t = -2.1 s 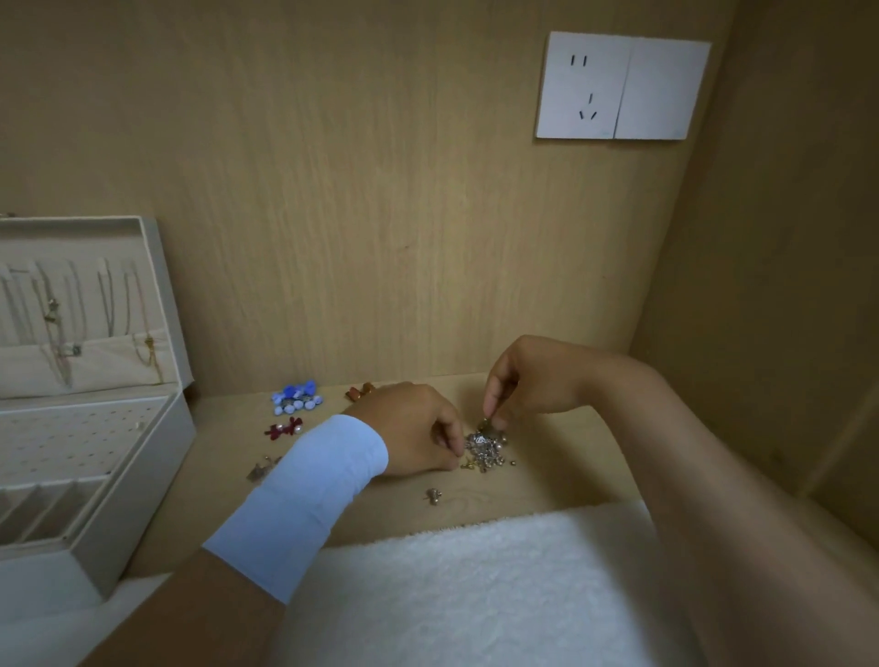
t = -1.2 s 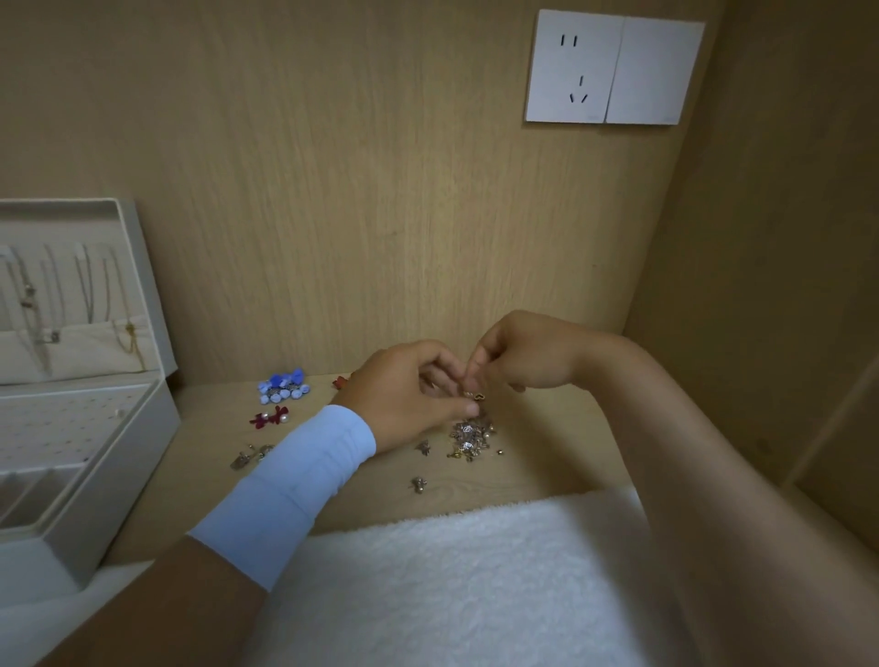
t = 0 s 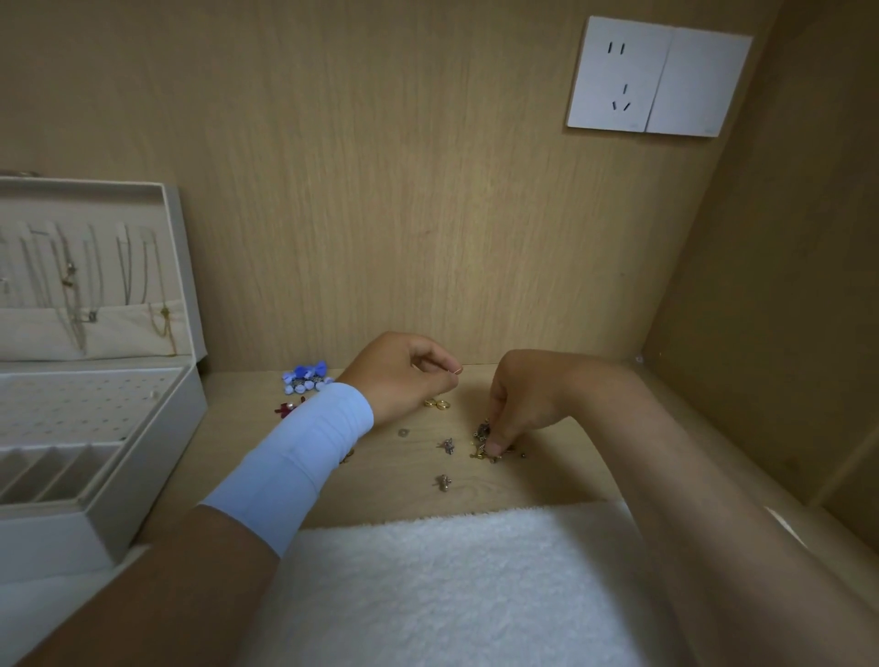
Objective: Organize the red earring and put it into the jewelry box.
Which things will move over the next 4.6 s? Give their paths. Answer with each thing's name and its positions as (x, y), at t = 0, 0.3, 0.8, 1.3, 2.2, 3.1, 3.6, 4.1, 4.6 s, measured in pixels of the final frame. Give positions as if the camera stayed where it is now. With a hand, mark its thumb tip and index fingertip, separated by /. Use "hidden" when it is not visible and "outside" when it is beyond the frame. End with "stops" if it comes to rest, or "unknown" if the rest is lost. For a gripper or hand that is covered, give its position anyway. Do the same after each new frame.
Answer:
small silver hoop earring: hidden hidden (469, 386) (437, 384) (374, 379) (248, 489) (250, 487) stops
small silver hoop earring: hidden hidden hidden hidden (421, 386) (285, 481) (281, 482) (276, 483) (272, 483)
left hand: (457, 377)/(464, 371) (462, 384)/(467, 380) (468, 383)/(465, 373) (454, 389)/(446, 381) (371, 379)/(377, 372) (242, 495)/(259, 472) (252, 472)/(258, 468) (369, 417)/(369, 409) (495, 413)/(510, 408)
right hand: (483, 456)/(498, 438) (481, 429)/(501, 429) (468, 373)/(474, 389) (492, 450)/(499, 435) (433, 381)/(431, 382) (288, 481)/(269, 457) (262, 472)/(280, 469) (447, 384)/(445, 389) (515, 428)/(512, 423)

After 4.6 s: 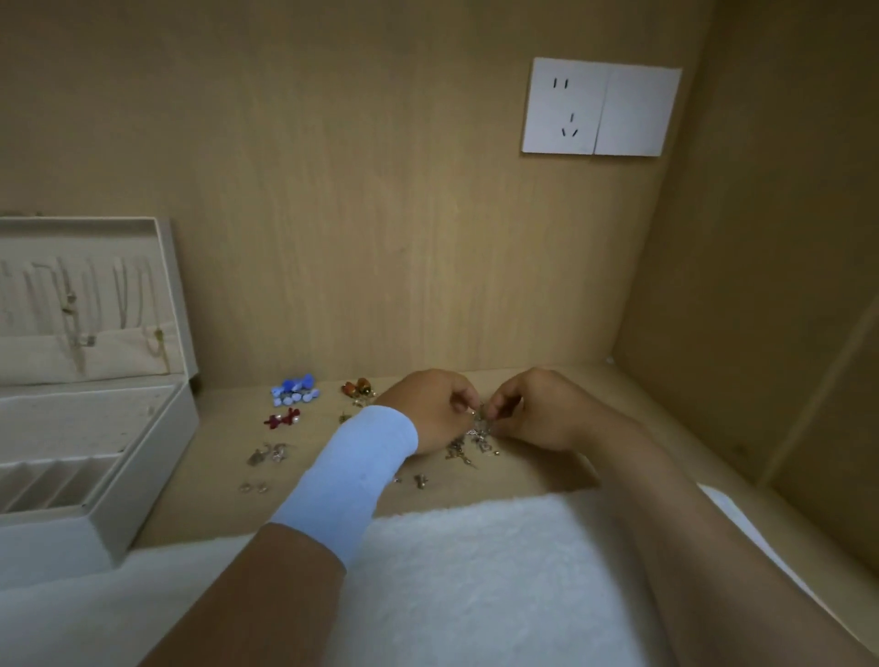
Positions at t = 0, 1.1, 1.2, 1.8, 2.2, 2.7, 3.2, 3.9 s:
silver stud earring: (471, 410) hidden hidden hidden (323, 477) (300, 501) stops
silver stud earring: hidden hidden (491, 430) (412, 459) (351, 482) (310, 502) stops
left hand: (470, 415)/(483, 409) (459, 385)/(470, 390) (460, 383)/(463, 391) (353, 416)/(357, 421) (320, 480)/(327, 475) (316, 450)/(323, 442) (337, 437)/(344, 436) (363, 475)/(374, 470)
right hand: (490, 428)/(487, 424) (499, 447)/(497, 440) (495, 432)/(497, 433) (404, 417)/(394, 413) (350, 479)/(342, 474) (384, 405)/(370, 408) (380, 430)/(372, 429) (400, 467)/(393, 464)

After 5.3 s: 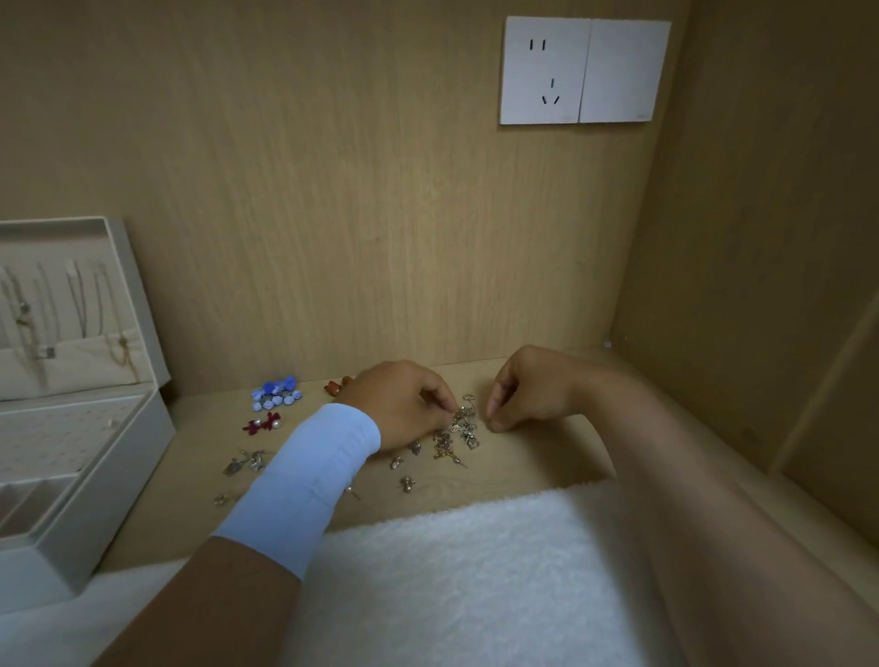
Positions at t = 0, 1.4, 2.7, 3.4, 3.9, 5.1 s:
pearl stud earring: hidden (469, 397) hidden (336, 473) hidden (346, 481)
left hand: (453, 416)/(458, 413) (443, 395)/(451, 387) (359, 401)/(361, 391) (256, 477)/(298, 471) (293, 486)/(299, 473) (392, 402)/(399, 400)
right hand: (489, 428)/(487, 422) (469, 388)/(464, 393) (378, 406)/(377, 411) (341, 464)/(326, 466) (341, 512)/(341, 504) (453, 378)/(444, 372)

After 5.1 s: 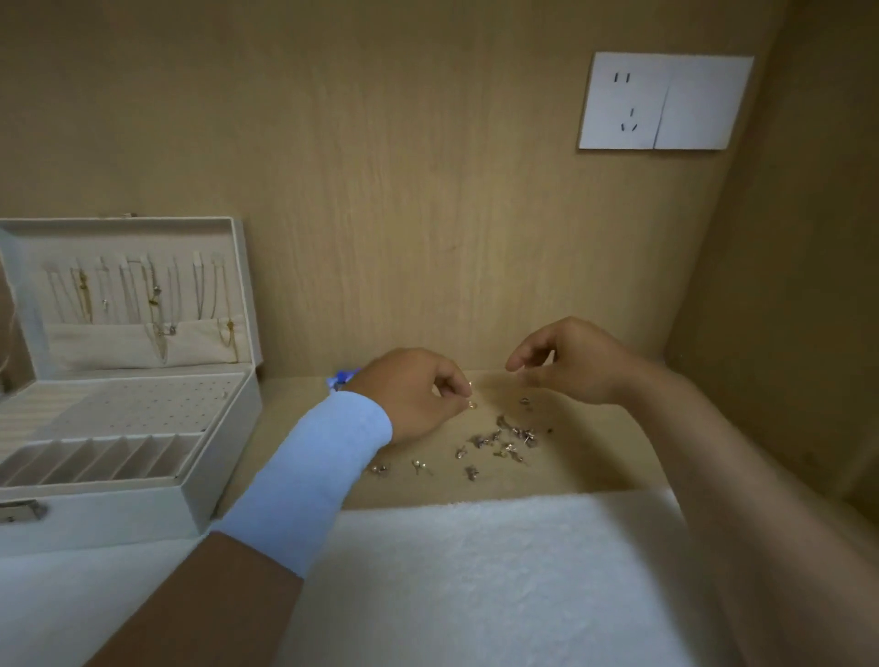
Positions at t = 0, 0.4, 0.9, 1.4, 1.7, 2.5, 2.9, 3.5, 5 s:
small ring-shaped earring: hidden hidden hidden (501, 366) (484, 369) (468, 362) (460, 353) (402, 336) hidden
left hand: (464, 396)/(470, 396) (486, 398)/(497, 396) (488, 405)/(497, 402) (506, 383)/(498, 367) (491, 380)/(497, 366) (461, 370)/(463, 362) (454, 362)/(462, 353) (401, 346)/(408, 344) (434, 392)/(441, 384)
right hand: (518, 380)/(510, 374) (498, 414)/(501, 414) (496, 407)/(503, 410) (506, 361)/(500, 376) (508, 404)/(513, 399) (475, 357)/(474, 347) (469, 351)/(472, 340) (409, 339)/(409, 343) (457, 401)/(456, 404)

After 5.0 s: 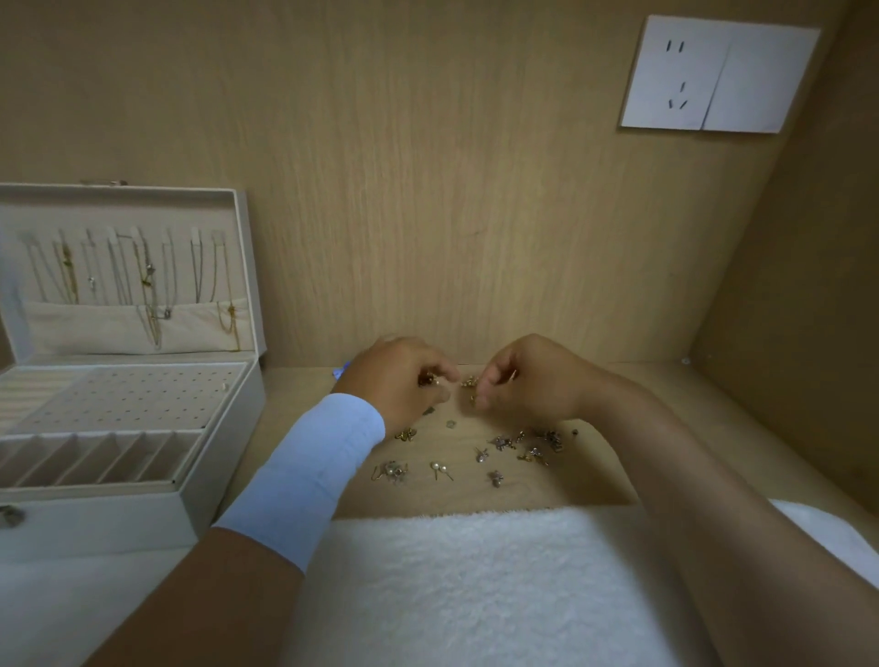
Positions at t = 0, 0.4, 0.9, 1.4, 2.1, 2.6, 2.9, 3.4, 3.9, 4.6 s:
silver crystal cluster earring: hidden hidden hidden (508, 403) (480, 383) (474, 388) (472, 387) (481, 367) (481, 350) (489, 384)
silver crystal cluster earring: (500, 443) (500, 443) (500, 443) (500, 443) (500, 443) (500, 443) (495, 418) (494, 366) hidden hidden
left hand: (453, 389)/(461, 380) (444, 402)/(451, 393) (494, 407)/(501, 407) (502, 421)/(511, 393) (482, 389)/(472, 379) (481, 397)/(479, 387) (481, 396)/(478, 385) (485, 374)/(480, 361) (480, 357)/(472, 350) (506, 421)/(504, 412)
right hand: (477, 400)/(477, 403) (463, 419)/(459, 419) (520, 420)/(507, 416) (512, 396)/(509, 403) (522, 428)/(513, 424) (508, 443)/(502, 427) (491, 419)/(492, 422) (494, 364)/(492, 383) (492, 375)/(481, 348) (506, 424)/(499, 410)

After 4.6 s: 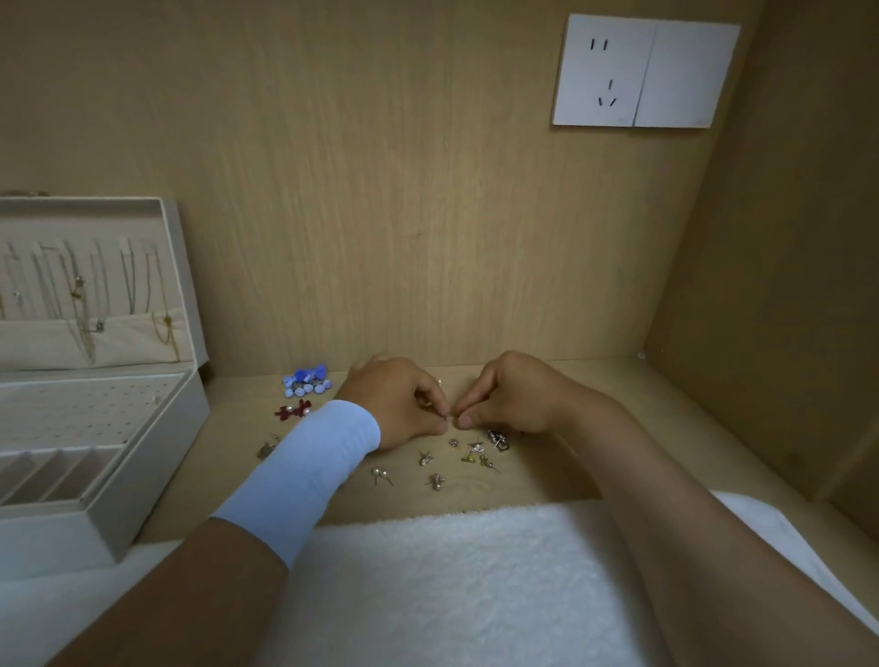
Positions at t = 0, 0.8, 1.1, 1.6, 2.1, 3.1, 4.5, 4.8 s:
silver crystal cluster earring: (431, 386) (442, 421) stops
small gold stud earring: (453, 443) (453, 443) (453, 443) (448, 424) (415, 376) hidden hidden (351, 413)
dark silver flower earring: (435, 481) (435, 481) (435, 481) (435, 481) (435, 481) (435, 481) (430, 362) (428, 352)
left hand: (452, 422)/(450, 414) (444, 409)/(440, 401) (437, 433)/(440, 429) (449, 419)/(446, 409) (413, 380)/(418, 372) (401, 395)/(404, 392) (428, 364)/(429, 366) (423, 355)/(426, 360)
right hand: (452, 426)/(445, 412) (448, 418)/(453, 409) (450, 440)/(463, 431) (437, 416)/(459, 421) (432, 393)/(427, 399) (414, 454)/(412, 454) (433, 374)/(433, 362) (430, 353)/(432, 349)

